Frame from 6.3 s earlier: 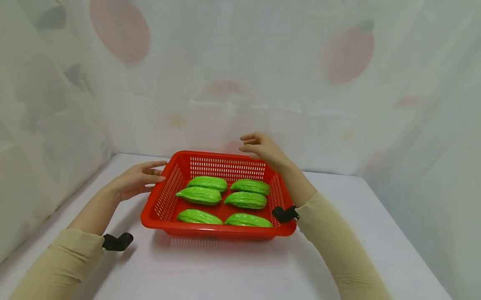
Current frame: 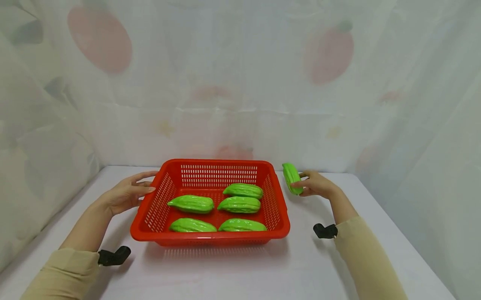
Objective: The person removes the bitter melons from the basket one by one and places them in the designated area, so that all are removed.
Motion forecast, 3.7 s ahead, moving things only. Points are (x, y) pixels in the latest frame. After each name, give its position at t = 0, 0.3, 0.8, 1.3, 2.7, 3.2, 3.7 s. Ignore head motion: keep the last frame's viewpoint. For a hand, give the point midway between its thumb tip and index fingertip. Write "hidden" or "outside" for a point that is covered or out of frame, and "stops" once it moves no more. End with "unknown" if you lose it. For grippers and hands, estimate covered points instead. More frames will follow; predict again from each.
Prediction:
green bitter melon: (292, 178) (295, 183) (297, 188) stops
right hand: (290, 182) (292, 186) (294, 191) (294, 193) (297, 191) (296, 170) (280, 150)

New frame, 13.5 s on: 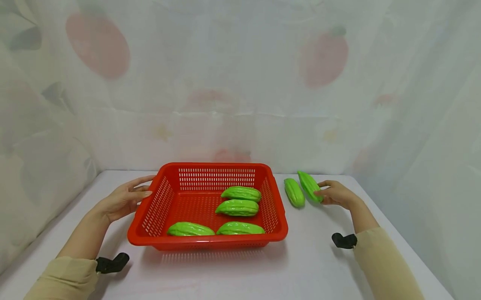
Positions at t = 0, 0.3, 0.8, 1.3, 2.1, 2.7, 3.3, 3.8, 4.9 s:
right hand: (311, 190) (313, 192) (313, 194) (313, 195) (314, 194) (318, 193) (320, 183) (312, 170) (264, 157)

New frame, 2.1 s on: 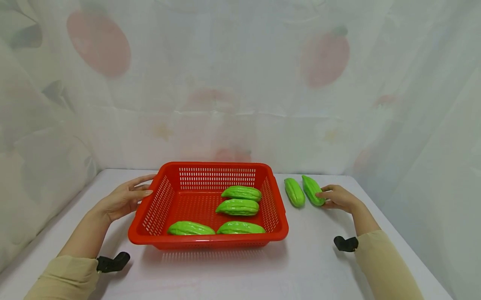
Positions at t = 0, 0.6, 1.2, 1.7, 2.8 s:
right hand: (315, 194) (318, 193) (320, 183) (312, 170) (265, 157)

